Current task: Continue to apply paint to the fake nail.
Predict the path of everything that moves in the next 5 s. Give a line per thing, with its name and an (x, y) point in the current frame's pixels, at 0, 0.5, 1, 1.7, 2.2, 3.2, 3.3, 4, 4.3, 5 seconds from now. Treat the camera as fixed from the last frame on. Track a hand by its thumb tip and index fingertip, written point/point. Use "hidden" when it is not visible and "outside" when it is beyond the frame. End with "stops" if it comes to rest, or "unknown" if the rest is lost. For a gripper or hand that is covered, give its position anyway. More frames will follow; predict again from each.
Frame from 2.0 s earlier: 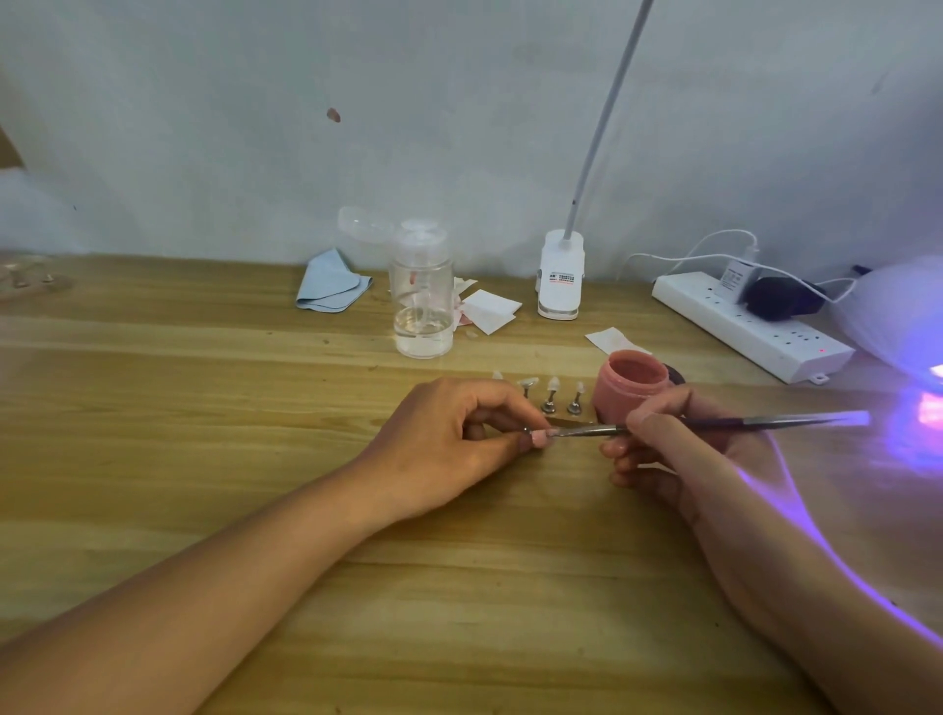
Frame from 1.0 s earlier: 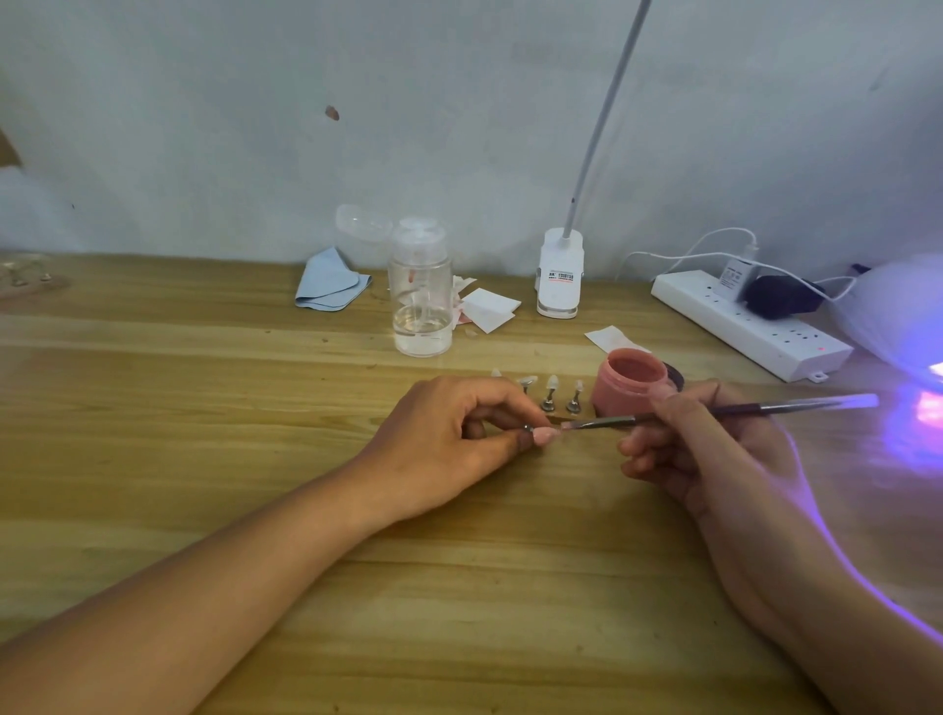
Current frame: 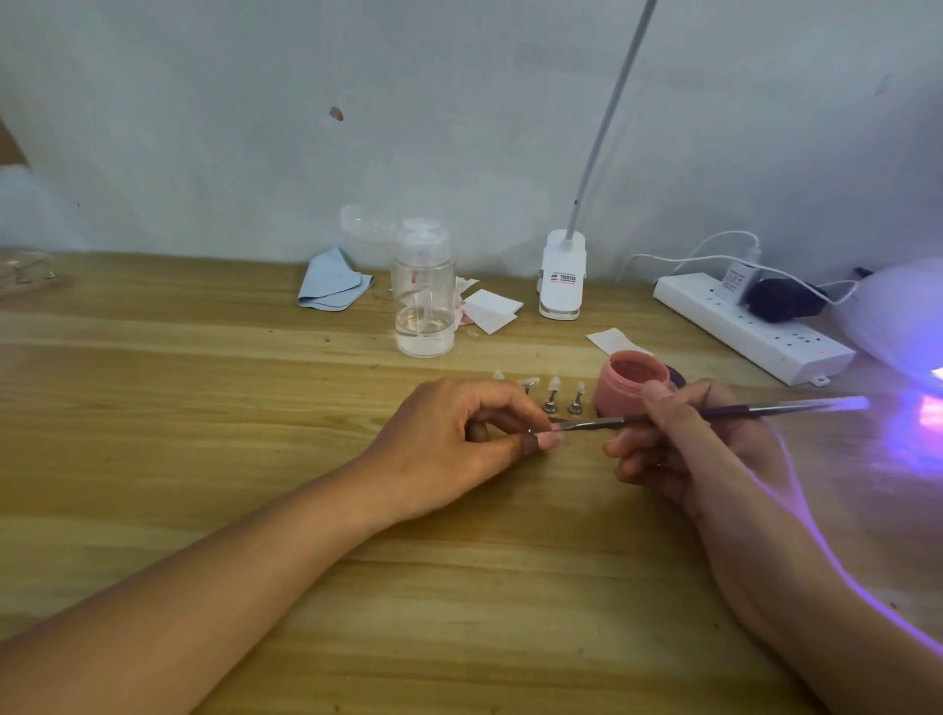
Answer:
nail art brush: (713, 414) (763, 345) (777, 354) (702, 411) (711, 412) (739, 412) (722, 413) stops
left hand: (553, 442)/(554, 438) (555, 440)/(554, 437) (549, 440)/(553, 437) (547, 443)/(552, 434) (556, 440)/(556, 438) (542, 440)/(555, 431) (538, 441)/(559, 428) (532, 438)/(555, 425) stops
right hand: (651, 381)/(648, 416) (695, 324)/(706, 355) (736, 318)/(735, 348) (638, 380)/(645, 415) (654, 380)/(665, 419) (669, 379)/(675, 415) (664, 379)/(666, 415) (649, 381)/(656, 413) (640, 388)/(647, 416) (651, 388)/(659, 416)

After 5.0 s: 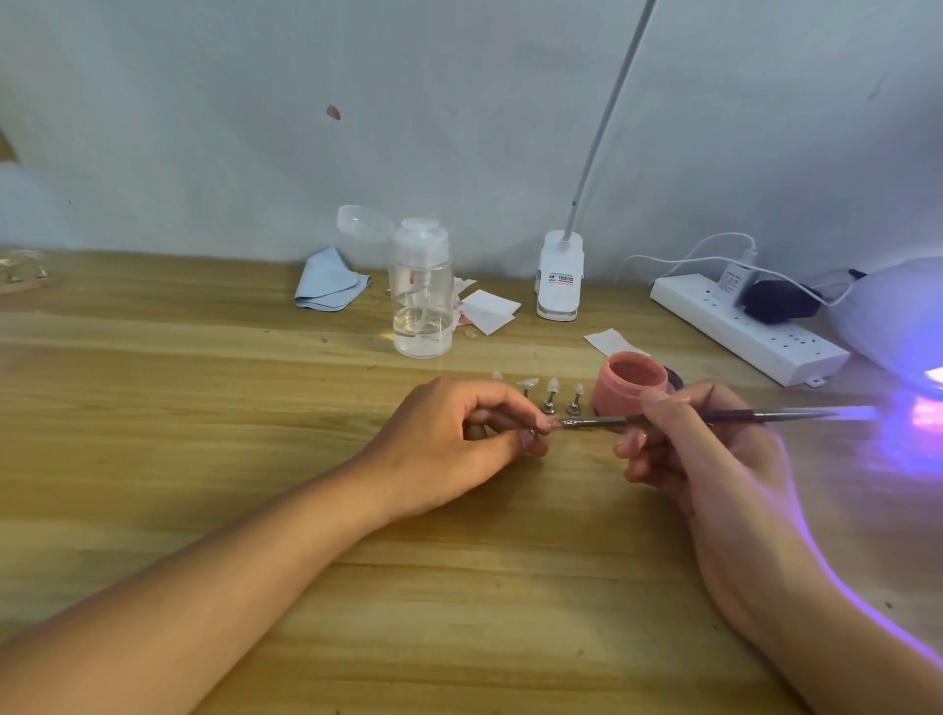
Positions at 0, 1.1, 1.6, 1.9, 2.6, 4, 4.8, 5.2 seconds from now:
nail art brush: (715, 417) (703, 416) (713, 418) (722, 418) (722, 418) (721, 416) (736, 413) (727, 412)
pink fake nail on metal peg: (541, 426) (540, 434) (541, 432) (541, 431) (542, 428) (549, 441) (549, 446) (541, 428)
left hand: (532, 436)/(554, 428) (550, 440)/(553, 431) (552, 438)/(552, 430) (553, 437)/(551, 432) (536, 440)/(552, 433) (555, 446)/(561, 442) (554, 449)/(556, 445) (553, 436)/(549, 434)
right hand: (650, 390)/(658, 418) (646, 383)/(655, 420) (651, 393)/(666, 425) (656, 394)/(669, 424) (654, 393)/(665, 420) (663, 380)/(681, 428) (675, 372)/(680, 417) (681, 373)/(682, 414)

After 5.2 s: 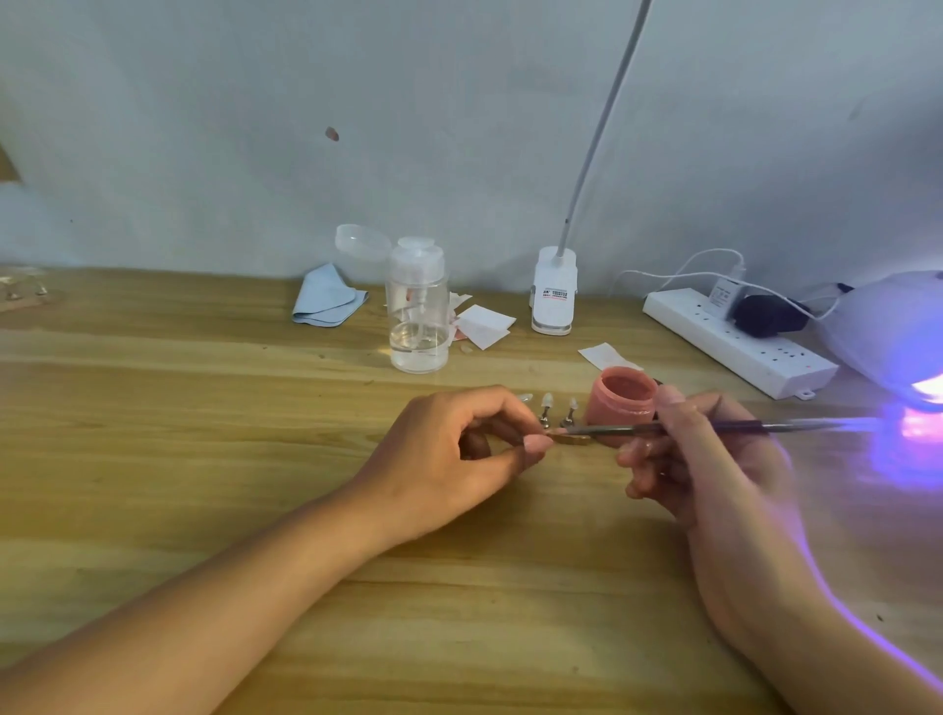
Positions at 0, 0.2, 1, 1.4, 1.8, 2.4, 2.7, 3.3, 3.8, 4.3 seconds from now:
nail art brush: (715, 427) (705, 428) (756, 426) (749, 425) (746, 421) (598, 469) (590, 469) (616, 456) (593, 461) (585, 454)
pink fake nail on metal peg: (535, 444) (536, 444) (473, 383) (468, 400) (463, 403) (465, 414) stops
wooden nail holder rack: (547, 427) (547, 427) (547, 427) (547, 427) (518, 427) (517, 428) (518, 431) (514, 432) (507, 430) (503, 431)
left hand: (546, 452)/(542, 450) (546, 454)/(545, 449) (478, 385)/(480, 370) (468, 408)/(475, 393) (474, 421)/(473, 401) (469, 433)/(478, 405) (470, 434)/(479, 400) (469, 425)/(473, 411) stops
right hand: (670, 389)/(671, 429) (659, 393)/(655, 430) (716, 383)/(721, 427) (703, 386)/(703, 433) (695, 378)/(691, 418) (545, 454)/(544, 451) (535, 453)/(535, 454) (567, 435)/(556, 426) (540, 448)/(542, 439) (533, 438)/(536, 438)

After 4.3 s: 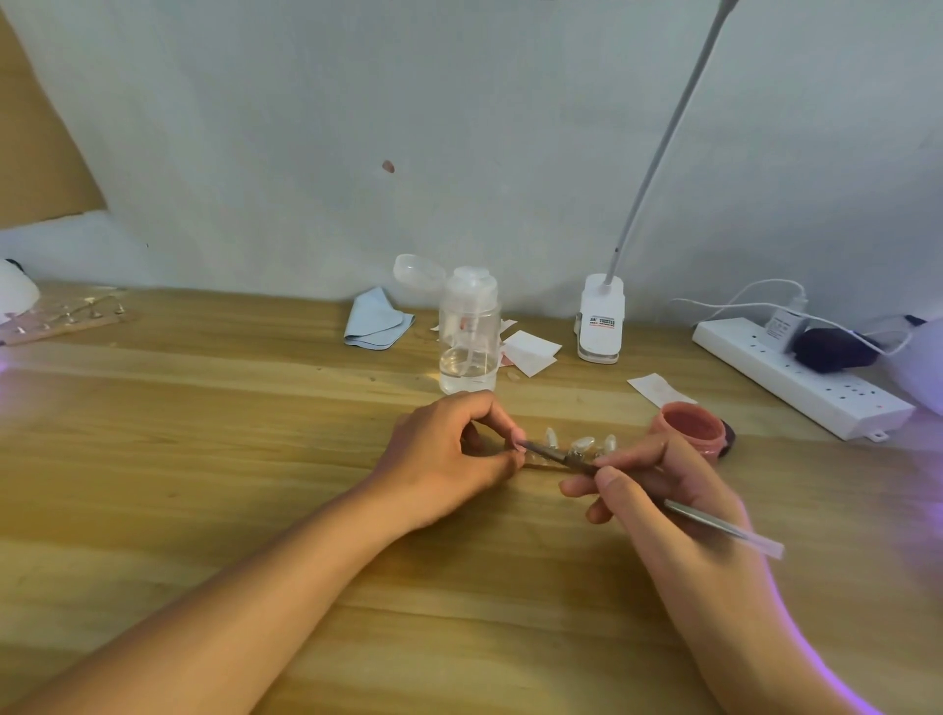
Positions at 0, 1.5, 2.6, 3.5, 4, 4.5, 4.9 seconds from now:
nail art brush: (650, 497) (664, 500) (738, 490) (831, 483) (780, 514) (759, 528) (759, 530)
translucent fake nail on metal peg: hidden hidden (550, 435) (598, 498) (583, 489) stops
wooden nail holder rack: (557, 464) (562, 465) (579, 466) stops
left hand: (525, 455)/(522, 444) (527, 455)/(522, 448) (561, 449)/(542, 411) (608, 510)/(596, 500) (590, 504)/(597, 492) (582, 493)/(612, 472) (578, 489)/(601, 491)
right hand: (593, 476)/(597, 477) (616, 473)/(617, 485) (690, 451)/(684, 461) (707, 440)/(740, 459) (652, 482)/(679, 507) (627, 506)/(647, 501) (648, 515)/(653, 510)

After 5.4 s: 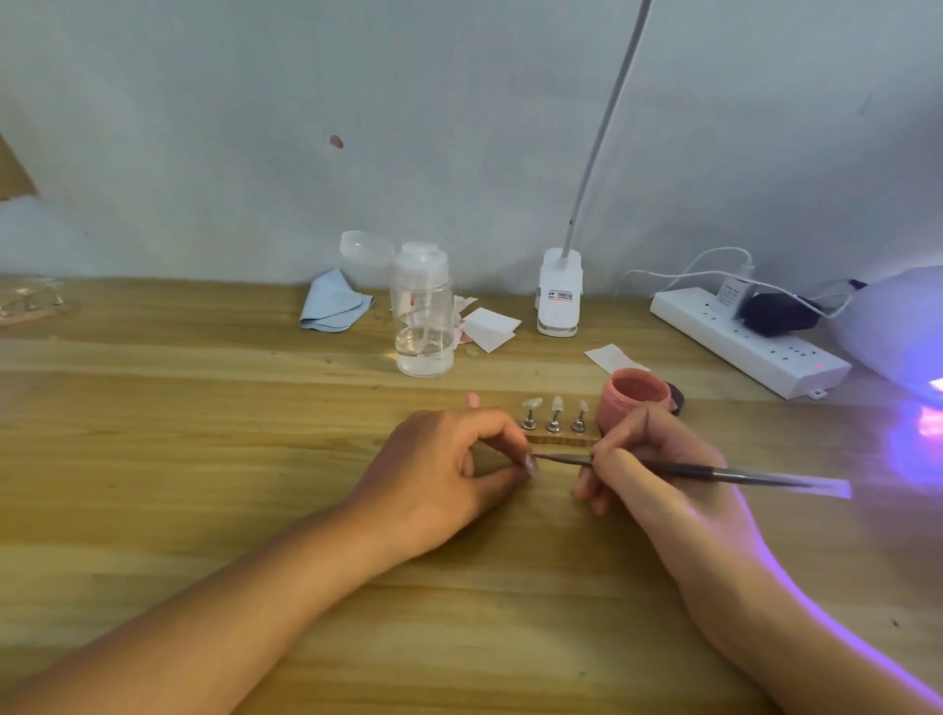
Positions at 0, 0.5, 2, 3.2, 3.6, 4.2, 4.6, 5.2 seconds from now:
nail art brush: (693, 472) (720, 472) (706, 460) (695, 460) (693, 460) (696, 453) (692, 457) (690, 460)
right hand: (596, 466)/(602, 475) (604, 450)/(618, 465) (606, 451)/(618, 463) (587, 467)/(601, 467) (588, 467)/(604, 471) (590, 452)/(613, 467) (594, 459)/(610, 471) (587, 461)/(606, 472)

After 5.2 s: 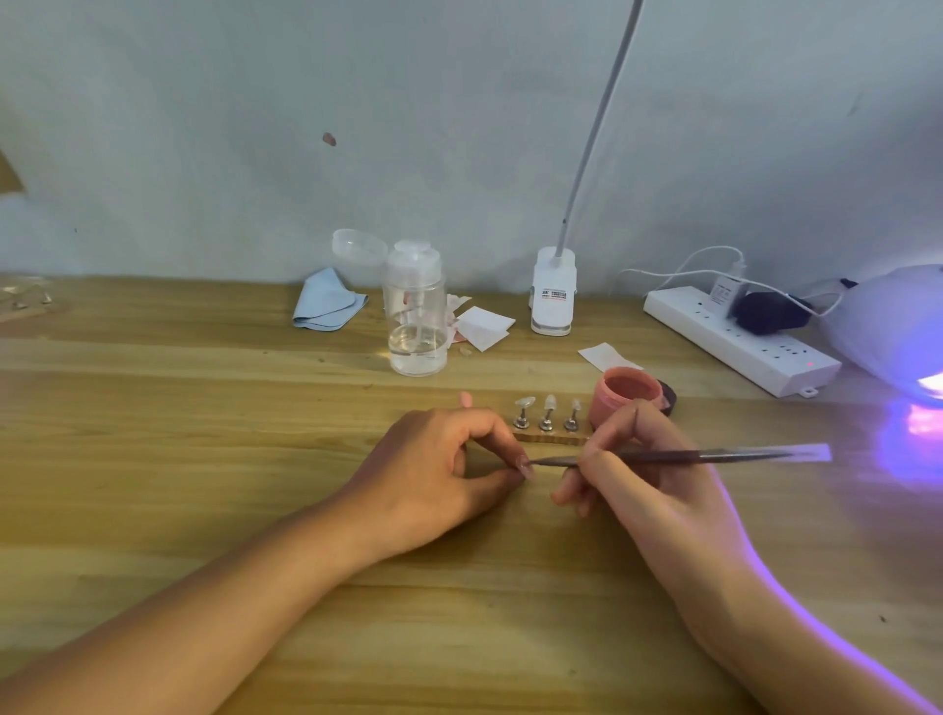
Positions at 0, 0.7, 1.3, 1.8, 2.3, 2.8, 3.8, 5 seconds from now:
nail art brush: (679, 457) (650, 485) (656, 492) (644, 482) (554, 436) (531, 444) (636, 499) (631, 501)
pink fake nail on metal peg: (466, 401) (466, 401) (466, 401) (466, 401) (464, 442) (462, 437) (461, 442) (460, 445)
translucent fake nail on metal peg: (525, 467) (554, 434) (571, 453) (569, 457) (509, 433) (497, 435) (493, 442) (493, 443)
wooden nail holder rack: (526, 435) (526, 435) (526, 435) (517, 432) (515, 448) (509, 445) (515, 451) (516, 449)
left hand: (522, 472)/(526, 469) (551, 463)/(557, 444) (560, 459)/(559, 445) (489, 440)/(476, 418) (483, 454)/(479, 431) (481, 457)/(478, 435) (481, 459)/(491, 436) (481, 461)/(490, 440)
right hand: (578, 459)/(597, 469) (553, 464)/(576, 414) (562, 469)/(602, 429) (566, 484)/(595, 436) (517, 452)/(514, 405) (514, 454)/(508, 419) (546, 463)/(548, 448) (549, 429)/(556, 416)

